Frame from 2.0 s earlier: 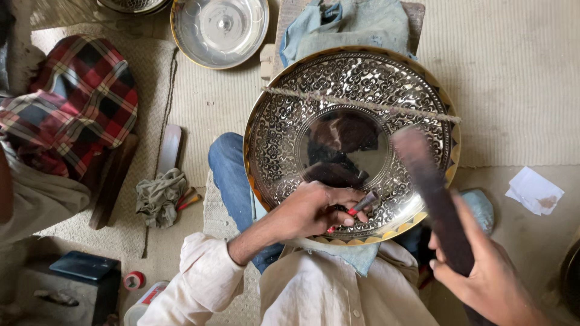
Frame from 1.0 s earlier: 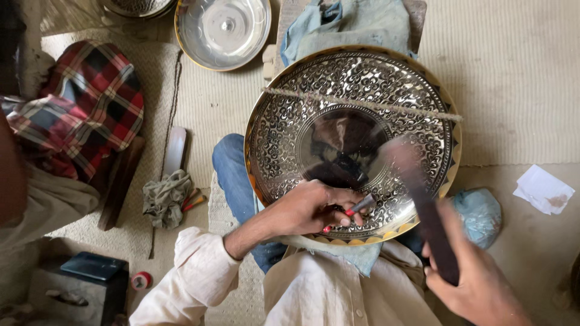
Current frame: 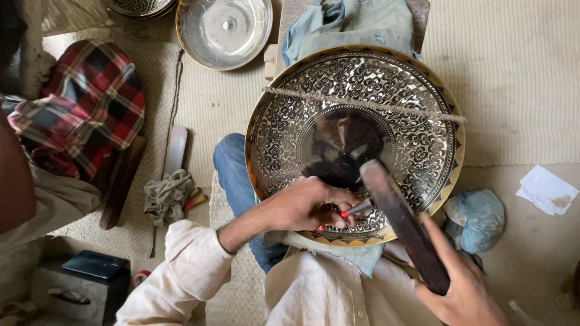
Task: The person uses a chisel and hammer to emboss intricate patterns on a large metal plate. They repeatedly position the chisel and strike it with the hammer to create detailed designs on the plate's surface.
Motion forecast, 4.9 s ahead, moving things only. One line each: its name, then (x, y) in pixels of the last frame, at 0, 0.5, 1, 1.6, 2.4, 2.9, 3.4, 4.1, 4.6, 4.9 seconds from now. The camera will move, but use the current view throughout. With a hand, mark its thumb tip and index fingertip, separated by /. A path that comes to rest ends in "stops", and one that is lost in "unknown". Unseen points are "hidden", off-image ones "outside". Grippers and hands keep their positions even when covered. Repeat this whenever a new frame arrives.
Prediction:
small metal chisel with red band: (350, 212) (347, 214) (347, 214) (345, 215) (341, 217) (340, 214) (337, 213) (336, 173) (358, 170) (365, 183)
dark wooden hammer stick: (405, 226) (405, 223) (426, 225) (393, 234) (405, 237) (422, 236) (417, 235) (428, 236) (486, 215) (526, 211)
left hand: (341, 225)/(357, 211) (334, 225)/(355, 218) (326, 223)/(353, 219) (335, 228)/(353, 217) (326, 224)/(353, 214) (329, 229)/(351, 214) (327, 227)/(347, 209) (329, 192)/(350, 176) (358, 185)/(363, 155) (361, 194)/(376, 162)
right hand: (420, 280)/(438, 211) (405, 274)/(435, 212) (403, 276)/(441, 217) (398, 284)/(426, 223) (398, 285)/(430, 228) (395, 285)/(435, 229) (397, 292)/(421, 233) (401, 277)/(440, 235) (429, 237)/(461, 222) (452, 246)/(495, 237)

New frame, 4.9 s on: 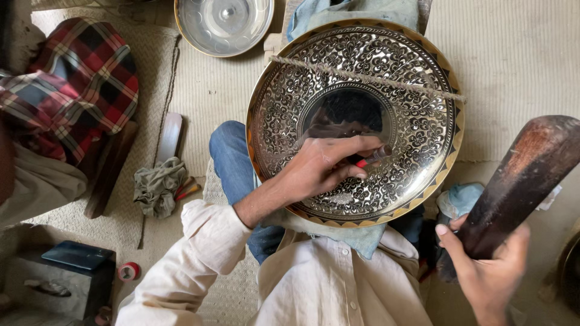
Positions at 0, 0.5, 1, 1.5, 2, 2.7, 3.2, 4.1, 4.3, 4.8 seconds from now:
small metal chisel with red band: (368, 160) (368, 162) (365, 163) (364, 163) (363, 163) (363, 164) (360, 164) (358, 161) stops
dark wooden hammer stick: (512, 190) (449, 182) (459, 173) (449, 173) (458, 169) (459, 172) (441, 171) (462, 169) (462, 169) (433, 173)
left hand: (363, 173)/(380, 139) (359, 173)/(379, 144) (357, 170)/(377, 144) (357, 171)/(380, 146) (357, 174)/(380, 147) (353, 173)/(381, 148) (355, 176)/(379, 148) (349, 172)/(374, 149) stops
right hand: (445, 227)/(485, 216) (468, 223)/(490, 177) (468, 213)/(468, 163) (467, 208)/(479, 156) (471, 206)/(468, 156) (465, 205)/(482, 152) (468, 203)/(469, 153) (463, 204)/(482, 148) (460, 206)/(482, 148) (462, 204)/(468, 153)

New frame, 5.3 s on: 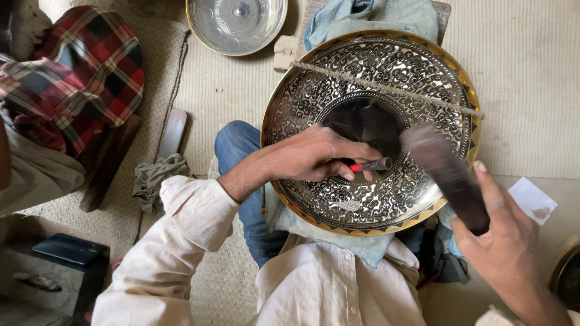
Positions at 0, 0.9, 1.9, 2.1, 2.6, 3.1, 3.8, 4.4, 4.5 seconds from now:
dark wooden hammer stick: (450, 179) (429, 187) (468, 204) (480, 202) (432, 200) (479, 202) (451, 202) (445, 205) (444, 204)
left hand: (353, 175)/(383, 157) (345, 171)/(380, 161) (337, 169)/(383, 168) (333, 168)/(384, 163) (336, 168)/(385, 162) (337, 169)/(383, 164) (345, 172)/(386, 162) stops
right hand: (456, 215)/(478, 163) (451, 223)/(470, 174) (428, 237)/(475, 194) (443, 236)/(491, 197) (438, 239)/(481, 198) (437, 236)/(486, 195) (433, 240)/(469, 195) (433, 239)/(465, 195) (431, 239)/(478, 194)

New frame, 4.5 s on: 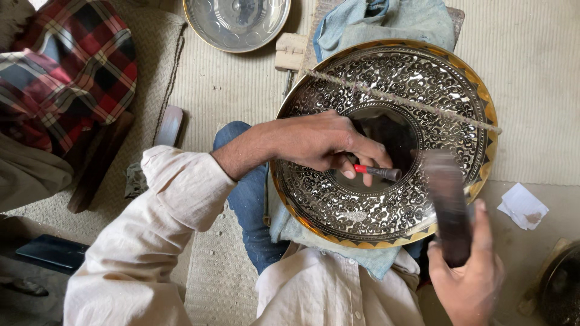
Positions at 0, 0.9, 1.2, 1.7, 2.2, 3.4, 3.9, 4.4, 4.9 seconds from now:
small metal chisel with red band: (370, 170) (370, 164) (368, 159) hidden hidden (375, 197) (382, 204) stops
dark wooden hammer stick: (449, 210) (477, 205) (434, 202) (480, 213) (457, 220) (475, 193) (492, 196) (473, 184) (439, 203)
large engraved metal plate with gold rim: (381, 144) (381, 144) (381, 144) (381, 144) (381, 144) (363, 136) (375, 141) stops
left hand: (352, 175)/(394, 166) (349, 167)/(393, 162) (353, 160)/(392, 152) outside (256, 124)/(257, 114) (381, 212)/(383, 180) (384, 216)/(390, 180) stops
right hand: (433, 244)/(484, 202) (439, 240)/(484, 199) (437, 242)/(475, 203) (433, 240)/(493, 211) (410, 235)/(454, 209) (423, 215)/(446, 200) (458, 247)/(477, 218) (478, 236)/(492, 170) (481, 250)/(462, 189)

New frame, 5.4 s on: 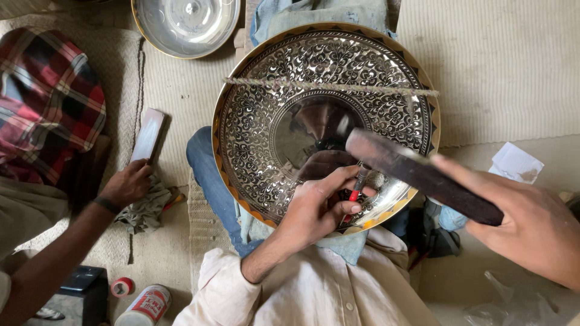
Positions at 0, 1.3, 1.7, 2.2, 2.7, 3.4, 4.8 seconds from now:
small metal chisel with red band: (356, 192) (353, 196) (353, 197) (351, 197) (349, 196) (346, 198) (340, 199)
dark wooden hammer stick: (425, 177) (415, 183) (413, 187) (422, 177) (437, 164) (417, 180) (400, 197)
left hand: (353, 203)/(363, 168) (349, 208)/(361, 174) (345, 207)/(360, 176) (341, 208)/(362, 177) (340, 208)/(359, 180) (341, 212)/(356, 181) (331, 214)/(355, 187)
right hand: (463, 221)/(450, 150) (453, 228)/(444, 159) (449, 234)/(436, 165) (449, 230)/(452, 159) (440, 226)/(456, 147) (441, 239)/(441, 167) (439, 249)/(423, 181)

